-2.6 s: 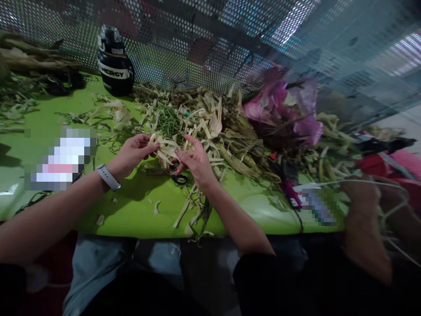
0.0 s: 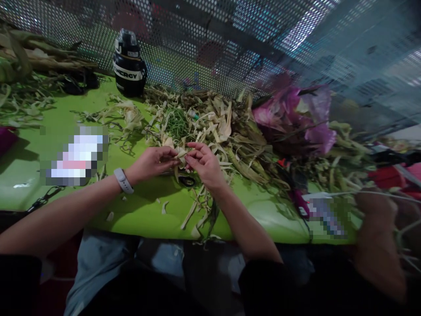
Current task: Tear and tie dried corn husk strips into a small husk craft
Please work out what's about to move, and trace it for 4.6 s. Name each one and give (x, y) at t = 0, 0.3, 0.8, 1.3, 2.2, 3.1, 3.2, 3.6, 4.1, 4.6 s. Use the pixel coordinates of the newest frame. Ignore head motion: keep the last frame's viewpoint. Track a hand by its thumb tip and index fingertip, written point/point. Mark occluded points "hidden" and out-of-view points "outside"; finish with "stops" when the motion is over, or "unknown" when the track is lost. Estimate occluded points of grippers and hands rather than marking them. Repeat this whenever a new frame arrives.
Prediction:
knotted pale corn husk strips: (181, 155) (182, 159) (184, 177) (185, 172) (180, 157) (175, 155) (174, 153) (171, 150) (176, 151) (180, 154)
left hand: (181, 165)/(180, 162) (181, 169)/(179, 167) (186, 185)/(176, 190) (188, 181)/(184, 186) (184, 162)/(177, 169) (183, 154)/(177, 162) (182, 153)/(177, 161) (176, 147)/(175, 148) (180, 156)/(178, 153) (180, 162)/(177, 161)
right hand: (185, 157)/(189, 147) (186, 159)/(188, 149) (184, 158)/(187, 161) (187, 154)/(186, 155) (189, 158)/(191, 162) (174, 167)/(177, 175) (173, 169)/(176, 176) (175, 179)/(176, 185) (181, 162)/(182, 155) (187, 159)/(188, 162)

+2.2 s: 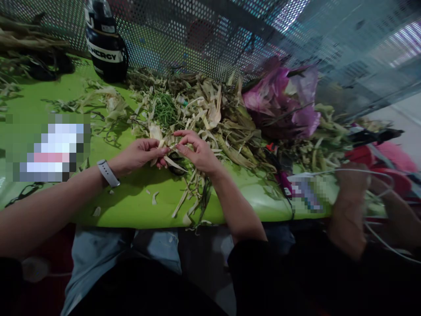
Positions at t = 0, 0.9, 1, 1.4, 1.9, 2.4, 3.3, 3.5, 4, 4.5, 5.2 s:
knotted pale corn husk strips: (166, 147) (161, 145) (160, 143) (156, 139) (162, 140) (166, 143) (168, 167) (167, 155) (169, 150) (165, 144) (161, 140)
left hand: (170, 151)/(164, 159) (168, 143)/(164, 151) (167, 142)/(164, 151) (161, 135)/(160, 137) (166, 145)/(165, 143) (166, 151)/(164, 151) (179, 172)/(167, 186) (174, 152)/(169, 165) (170, 151)/(159, 166) (170, 148)/(161, 158) (167, 143)/(169, 142)
right hand: (176, 147)/(178, 151) (160, 157)/(164, 165) (160, 159)/(163, 167) (162, 169)/(164, 175) (168, 151)/(169, 145) (174, 148)/(175, 151) (170, 144)/(164, 154) (175, 146)/(173, 162) (173, 144)/(176, 153) (170, 149)/(173, 157) (158, 159)/(162, 161)

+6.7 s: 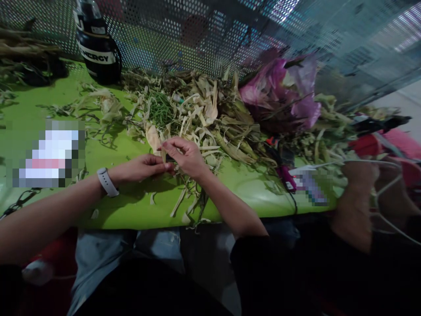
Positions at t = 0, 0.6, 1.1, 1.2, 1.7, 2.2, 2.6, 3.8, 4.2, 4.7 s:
knotted pale corn husk strips: (164, 159) (162, 155) (153, 136) (155, 138) (148, 136) (159, 143) (160, 143) (159, 143) (161, 142) (154, 140)
left hand: (173, 166)/(164, 178) (168, 157)/(164, 169) (157, 137)/(159, 137) (158, 139)/(159, 139) (152, 134)/(150, 131) (161, 151)/(165, 143) (163, 149)/(163, 142) (160, 155)/(159, 150) (159, 145)/(156, 139) (153, 139)/(149, 134)
right hand: (164, 146)/(161, 151) (170, 145)/(175, 152) (154, 160)/(159, 162) (148, 163)/(152, 166) (158, 153)/(159, 156) (168, 144)/(167, 145) (166, 144)/(168, 146) (164, 145)/(165, 146) (163, 141)/(167, 142) (162, 146)/(164, 149)

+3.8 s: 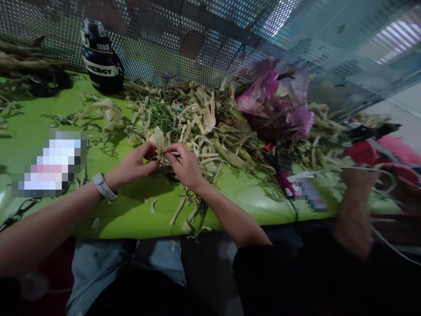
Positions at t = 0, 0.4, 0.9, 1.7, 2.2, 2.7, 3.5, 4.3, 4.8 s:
left hand: (161, 163)/(160, 158) (161, 153)/(157, 148) (155, 147)/(150, 142) (162, 160)/(159, 165) (160, 152)/(155, 152) (163, 154)/(160, 154) (164, 159)/(155, 154) (163, 159)/(154, 155) (164, 167)/(161, 163)
right hand: (165, 153)/(165, 154) (165, 149)/(167, 150) (163, 155)/(165, 157) (168, 153)/(168, 153) (167, 150)/(178, 134) (168, 155)/(168, 149) (163, 158)/(164, 153) (164, 157)/(170, 149) (164, 155)/(168, 155)

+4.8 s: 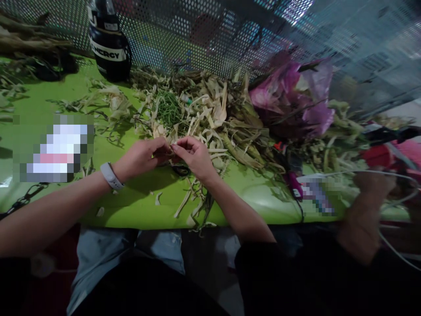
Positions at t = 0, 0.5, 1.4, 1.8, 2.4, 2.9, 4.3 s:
knotted pale corn husk strips: (171, 147) (173, 160) (172, 158) (169, 140) (161, 136) (167, 140) (169, 166)
left hand: (171, 159)/(168, 154) (178, 174)/(167, 175) (178, 162)/(167, 169) (172, 150)/(170, 146) (163, 135)/(161, 131) (171, 151)/(167, 144) (177, 171)/(174, 175)
right hand: (172, 146)/(176, 147) (171, 149)/(173, 148) (180, 138)/(183, 146) (176, 144)/(178, 155) (169, 154)/(173, 158) (174, 143)/(175, 156) (168, 156)/(161, 153)

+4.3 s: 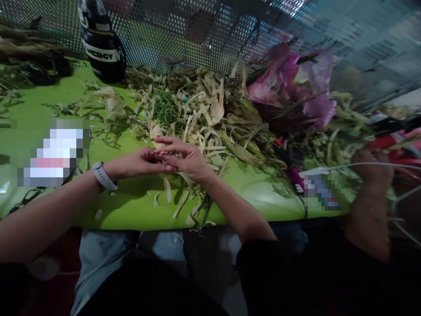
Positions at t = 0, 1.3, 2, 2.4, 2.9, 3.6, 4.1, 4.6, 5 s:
knotted pale corn husk strips: (164, 167) (167, 150) (165, 147) (159, 137) (157, 141) (158, 137) (167, 146) (170, 150) (167, 152)
left hand: (173, 172)/(170, 175) (171, 152)/(166, 161) (172, 152)/(165, 159) (157, 133)/(161, 137) (164, 146)/(158, 143) (160, 136)/(160, 138) (168, 153)/(167, 153) unknown
right hand: (162, 156)/(156, 153) (183, 131)/(183, 138) (175, 138)/(181, 137) (179, 138)/(180, 144) (162, 152)/(165, 161) (161, 157)/(165, 168) (171, 145)/(170, 144) (172, 141)/(171, 146) (172, 142)/(173, 148)

